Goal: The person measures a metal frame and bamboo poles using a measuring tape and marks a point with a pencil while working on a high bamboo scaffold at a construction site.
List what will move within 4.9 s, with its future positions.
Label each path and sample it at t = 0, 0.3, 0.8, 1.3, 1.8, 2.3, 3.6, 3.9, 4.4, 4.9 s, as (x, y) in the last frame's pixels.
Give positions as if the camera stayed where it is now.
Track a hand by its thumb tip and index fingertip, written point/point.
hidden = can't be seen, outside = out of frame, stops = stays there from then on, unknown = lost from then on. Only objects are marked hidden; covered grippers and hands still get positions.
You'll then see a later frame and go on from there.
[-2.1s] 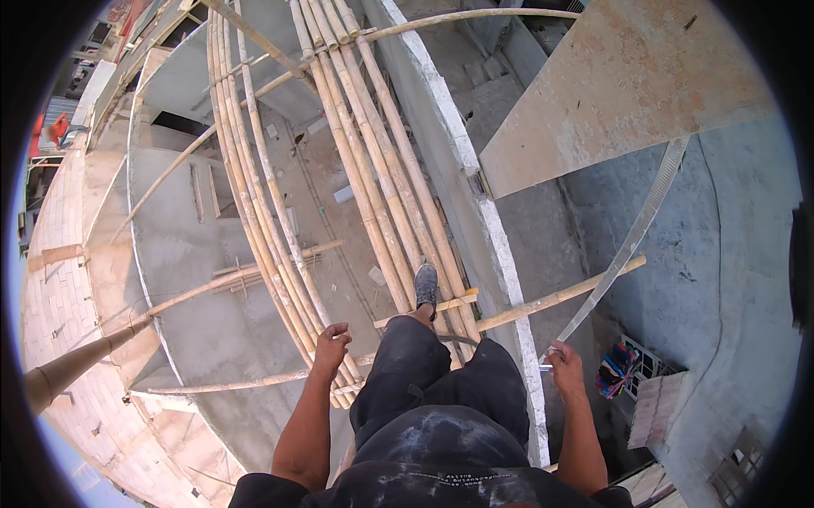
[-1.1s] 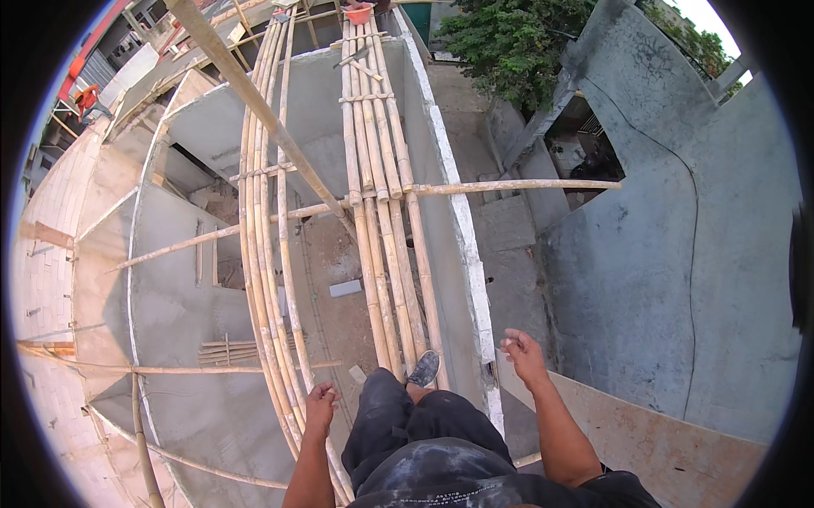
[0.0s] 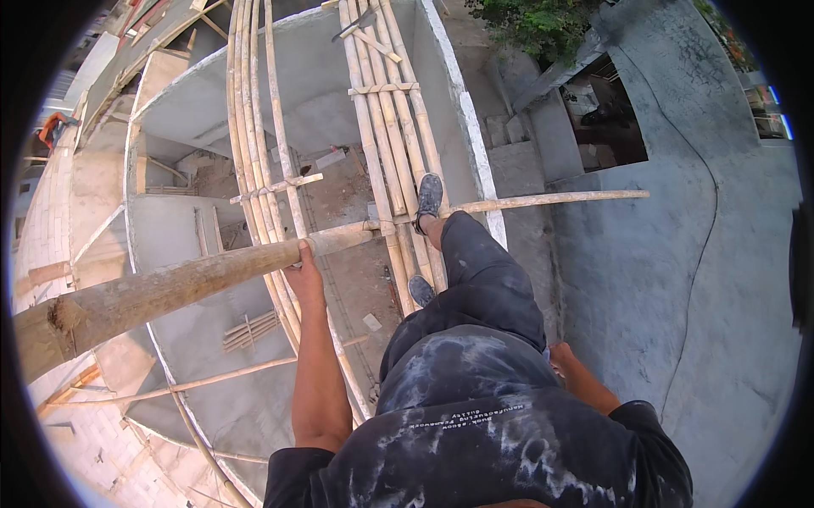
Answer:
left hand: (305, 243)/(290, 245) (309, 257)/(301, 260) (316, 282)/(321, 293) (313, 129)/(318, 140) (291, 35)/(293, 43) (284, 31)/(284, 39) outside stops
right hand: (543, 347)/(544, 351) (531, 252)/(533, 258) (479, 45)/(480, 49) (521, 66)/(522, 69) (514, 33)/(513, 37) (465, 8)/(466, 13) outside outside outside outside

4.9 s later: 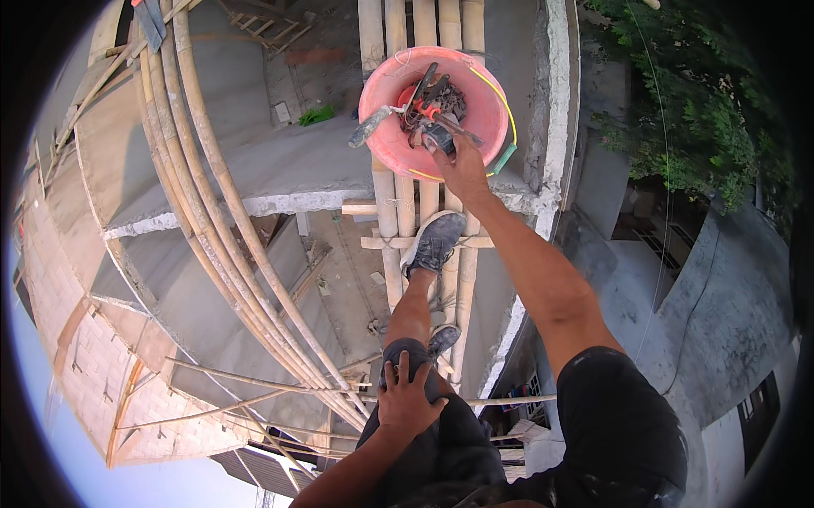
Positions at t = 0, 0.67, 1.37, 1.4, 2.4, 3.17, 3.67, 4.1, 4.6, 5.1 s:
red and black measuring tape: (438, 137) (506, 279) (499, 340) (495, 342) (385, 333) (414, 370) (413, 354) (410, 344) (416, 343) (417, 344)
left hand: (442, 402)/(427, 363) (440, 392)/(425, 355) (422, 366)/(412, 334) (424, 364)/(415, 331) (413, 353)/(393, 307) (422, 393)/(428, 355) (421, 371)/(426, 338) (416, 361)/(419, 327) (421, 359)/(423, 326) (421, 361)/(426, 327)
right hand: (435, 154)/(444, 139) (514, 281)/(512, 265) (513, 340)/(507, 321) (511, 343)/(504, 324) (436, 376)/(453, 357) (415, 398)/(427, 377) (428, 390)/(439, 372) (430, 386)/(440, 369) (433, 385)/(441, 369) unknown

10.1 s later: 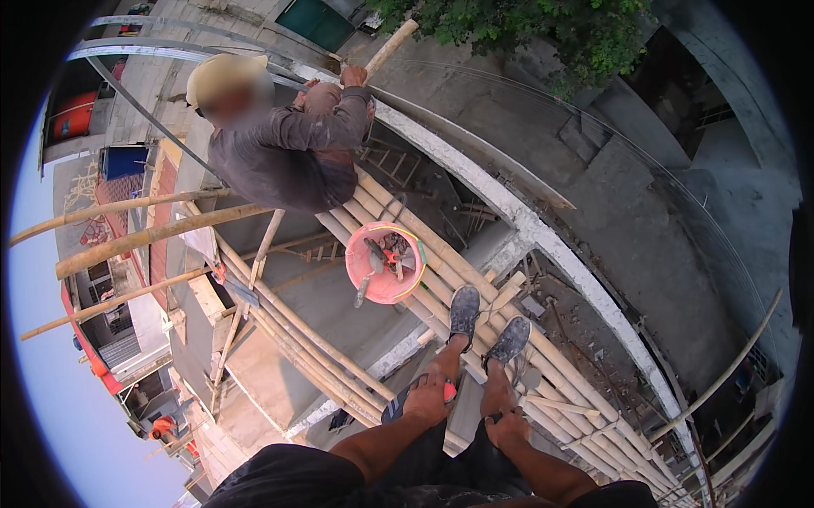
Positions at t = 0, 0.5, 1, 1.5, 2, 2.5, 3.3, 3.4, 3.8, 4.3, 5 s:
red and black measuring tape: (449, 391) (450, 392) (451, 392) (451, 393) (453, 396) (459, 401) (465, 401) (466, 400) (463, 401) stops
left hand: (451, 404)/(441, 375) (451, 404)/(442, 376) (451, 403)/(443, 376) (452, 403)/(442, 377) (457, 407)/(444, 381) (466, 406)/(447, 384) (474, 404)/(454, 386) (475, 403)/(455, 385) (473, 404)/(452, 384) stops

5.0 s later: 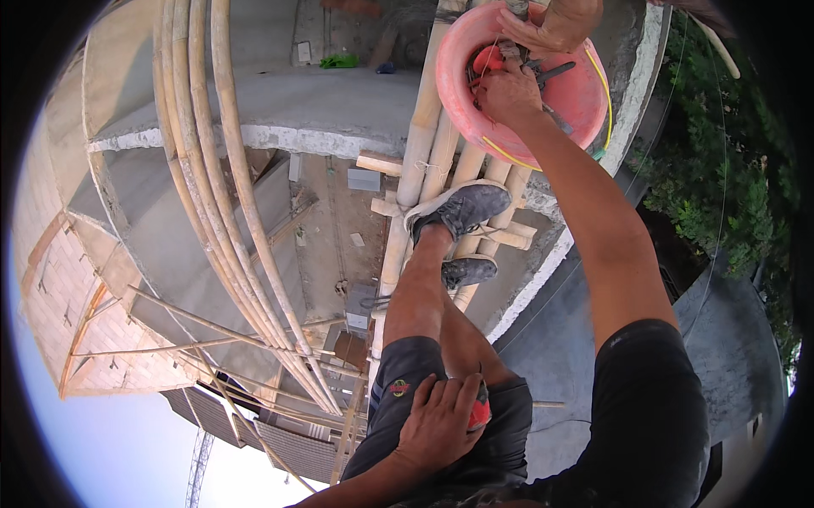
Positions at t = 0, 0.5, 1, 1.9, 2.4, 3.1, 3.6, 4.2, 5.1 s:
red and black measuring tape: (480, 410) (479, 410) (476, 408) (468, 402) (412, 352) (570, 426) (653, 407) (591, 418) (464, 459)
small metal nail: hidden hidden hidden (516, 114) (437, 322) (376, 447) hidden hidden (299, 476)
left hand: (486, 419)/(477, 377) (484, 419)/(476, 376) (482, 418)/(476, 377) (474, 408)/(473, 371) (422, 367)/(419, 324) (567, 451)/(540, 408) (639, 419)/(633, 398) (578, 414)/(572, 408) (468, 459)/(463, 456)
right hand: (490, 92)/(489, 86) (482, 79)/(483, 74) (481, 91)/(478, 81) (506, 102)/(507, 93) (573, 416)/(568, 408) (392, 449)/(389, 442) (328, 452)/(322, 447) (262, 404)/(268, 400) (299, 478)/(296, 476)

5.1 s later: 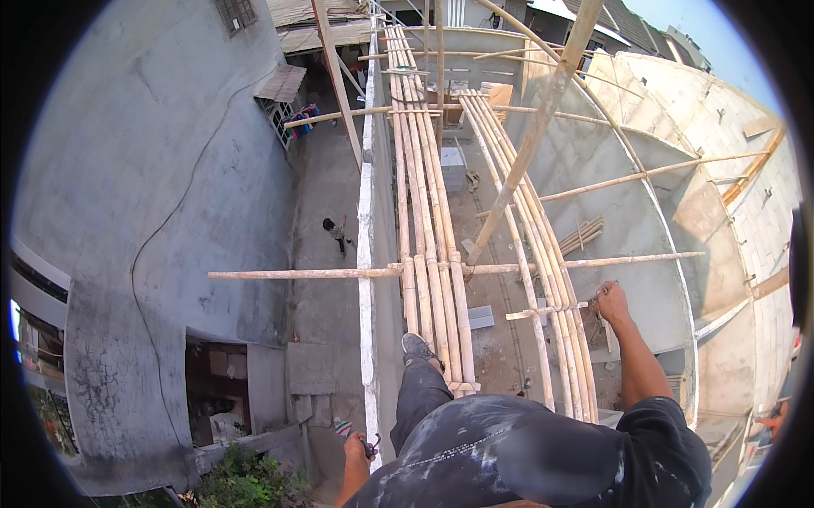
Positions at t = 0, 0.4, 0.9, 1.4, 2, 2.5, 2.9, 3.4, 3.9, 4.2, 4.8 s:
red and black measuring tape: (368, 447) (368, 401) (340, 323) (346, 271) (355, 196) (386, 142) (378, 137) (374, 84) (377, 79) (379, 70) hidden
small metal nail: (595, 296) (547, 195) hidden hidden hidden (472, 73) (465, 88) hidden hidden hidden hidden
left hand: (355, 432)/(363, 433) (355, 385)/(362, 386) (329, 312)/(336, 315) (338, 259)/(344, 261) (353, 192)/(351, 198) (379, 141)/(385, 143) (374, 138)/(378, 137) (371, 84)/(376, 85) (374, 79)/(378, 80) (377, 71)/(380, 70) (355, 38)/(357, 39)
right hand: (597, 290)/(599, 293) (550, 206)/(556, 209) (502, 165)/(505, 161) (478, 177)/(482, 179) (473, 94)/(474, 98) (470, 73)/(471, 75) (465, 87)/(466, 89) (424, 46)/(426, 46) (433, 41)/(437, 41) (421, 7)/(424, 7) (447, 48)/(448, 49)

